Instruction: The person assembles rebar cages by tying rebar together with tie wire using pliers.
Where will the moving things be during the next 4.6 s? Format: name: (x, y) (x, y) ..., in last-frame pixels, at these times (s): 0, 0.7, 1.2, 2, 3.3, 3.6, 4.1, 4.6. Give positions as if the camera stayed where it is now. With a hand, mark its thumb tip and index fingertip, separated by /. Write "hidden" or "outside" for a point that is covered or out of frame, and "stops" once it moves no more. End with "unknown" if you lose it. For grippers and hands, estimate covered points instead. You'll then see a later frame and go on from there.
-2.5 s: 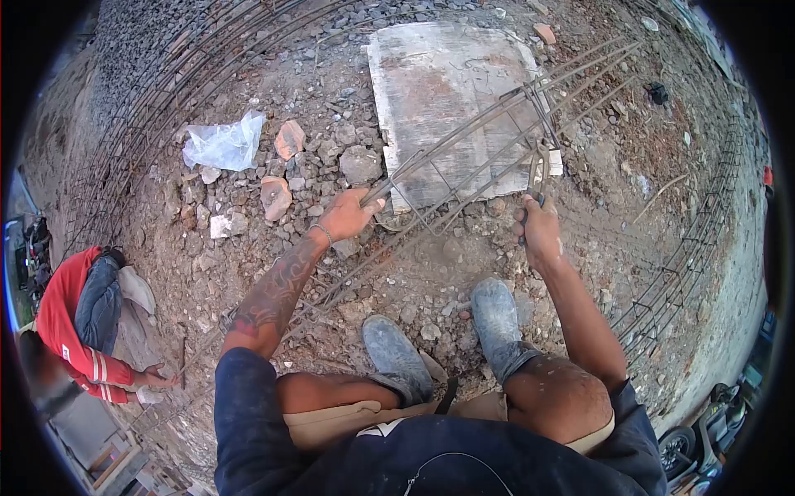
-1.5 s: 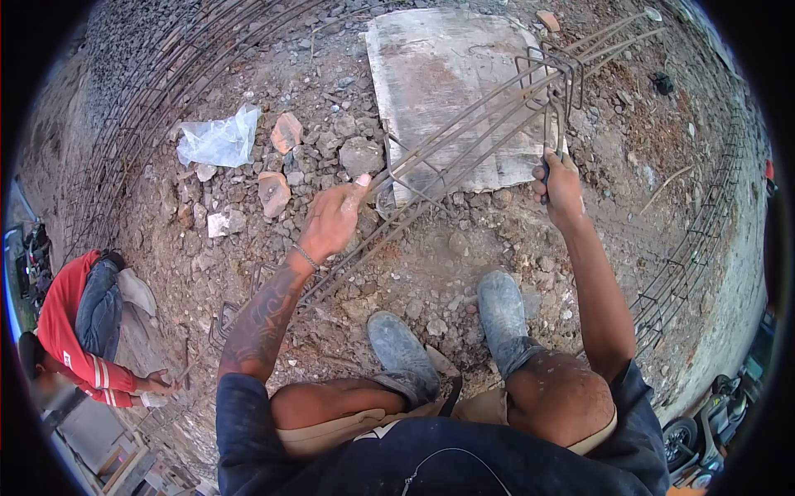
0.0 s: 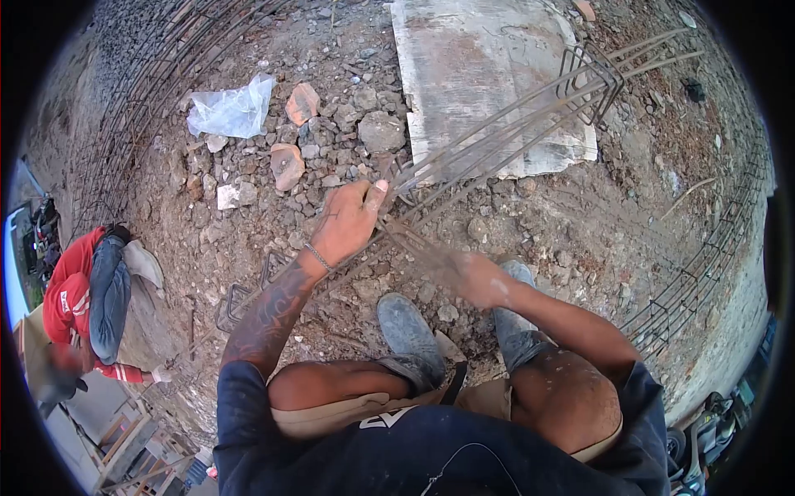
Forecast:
long rebar cage with stirrups: (391, 211) (380, 208) (378, 195) (329, 238) (302, 259) (312, 257) (309, 255) (342, 233)
long-handled steel pliers: (425, 252) (551, 223) (540, 244) stops
left hand: (383, 191)/(364, 212) (387, 199)/(369, 163) (363, 196)/(350, 167) (356, 211)/(372, 216) (336, 226)/(352, 235) (351, 229)/(361, 231) (362, 245)/(358, 244) (376, 261)/(373, 201)
right hand: (435, 277)/(449, 266) (552, 242)/(553, 248) (550, 83)/(576, 74) (358, 212)/(372, 204) (395, 168)/(406, 150) (394, 181)/(405, 162) (397, 192)/(410, 172) (409, 200)/(421, 179)

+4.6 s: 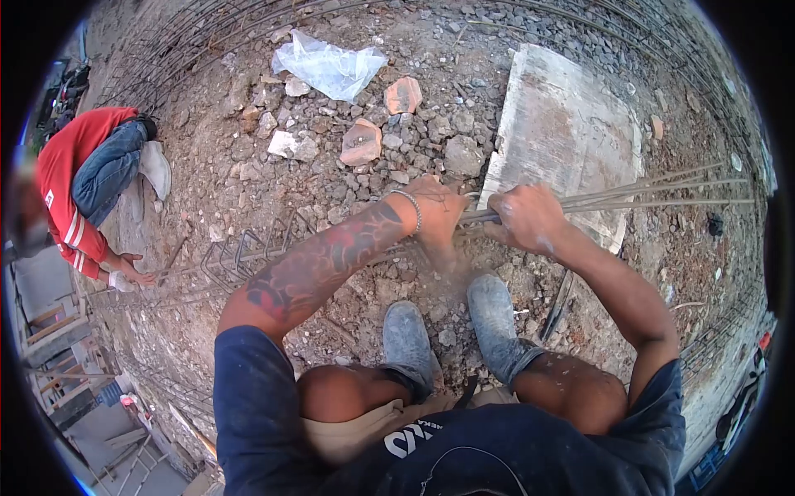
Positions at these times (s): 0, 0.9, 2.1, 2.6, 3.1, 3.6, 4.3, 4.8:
long rebar cage with stirrups: (416, 229) (399, 235) (385, 218) (390, 223) (387, 222) (399, 215) (399, 227) (390, 228)
left hand: (441, 267)/(451, 214) (415, 246)/(395, 241) (405, 250)/(386, 211) (409, 284)/(406, 258) (429, 263)/(412, 237) (423, 239)/(410, 239) (416, 281)/(415, 251) (418, 264)/(406, 232)
right hand: (491, 228)/(505, 215) (488, 232)/(499, 218) (483, 217)/(472, 202) (486, 224)/(484, 215) (485, 219)/(484, 211) (472, 234)/(472, 208) (539, 249)/(565, 234) (553, 310)/(566, 306)

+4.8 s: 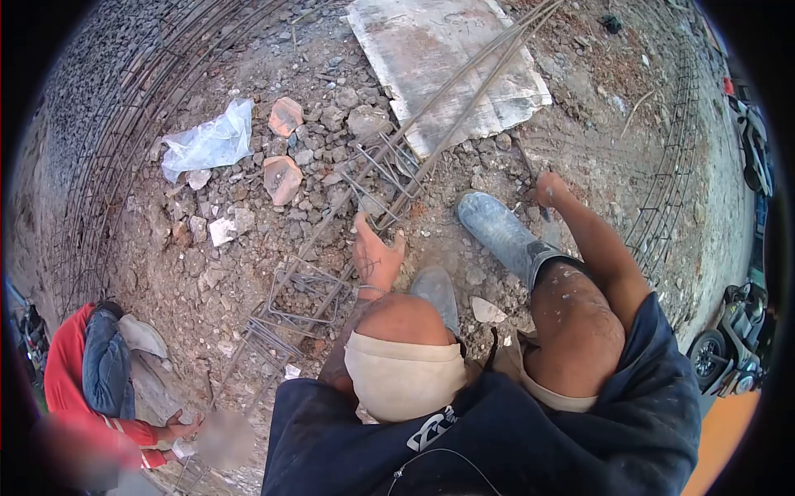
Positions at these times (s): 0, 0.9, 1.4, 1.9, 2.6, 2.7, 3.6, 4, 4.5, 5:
long rebar cage with stirrups: (354, 223) (378, 194) (380, 204) (382, 202) (390, 205) (388, 206) (382, 204) (377, 208) (371, 214) (370, 222)
long-handled steel pliers: (534, 180) (512, 147) (478, 229) (467, 212) (452, 252) (458, 247) (449, 257) (477, 247) (497, 239) (497, 239)
left hand: (399, 234)/(369, 216) (379, 205)/(374, 242) (386, 209)/(379, 252) (385, 205)/(374, 248) (390, 207)/(383, 249) (391, 207)/(384, 248) (387, 204)/(380, 245) (383, 206)/(383, 237) (410, 216)/(387, 255) (416, 243)/(403, 230)
right hand: (539, 186)/(547, 175) (494, 166)/(499, 154) (493, 255)/(489, 255) (466, 234)/(454, 243) (463, 262)/(444, 262) (468, 262)/(451, 268) (453, 266)/(436, 281) (476, 261)/(473, 258) (430, 224)/(433, 209) (445, 212)/(443, 202)

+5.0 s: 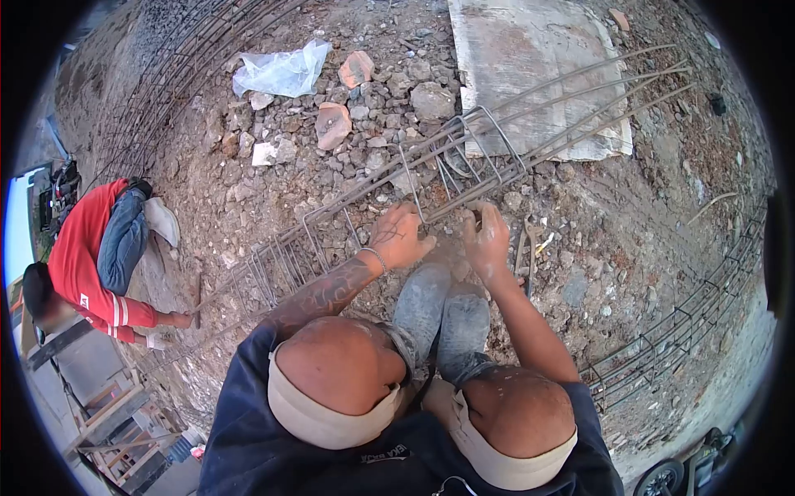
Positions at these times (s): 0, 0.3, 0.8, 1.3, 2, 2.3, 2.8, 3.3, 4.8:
left hand: (429, 235)/(423, 217) (419, 228)/(423, 221) (421, 211)/(420, 214) (431, 217)/(428, 208) stops
right hand: (470, 216)/(472, 205) (465, 200)/(454, 192) (456, 195)/(444, 197) (449, 189)/(436, 187) (448, 194)/(438, 194) (443, 189)/(445, 191) (463, 198)/(470, 192) (453, 193)/(453, 194) (451, 214)/(447, 204)

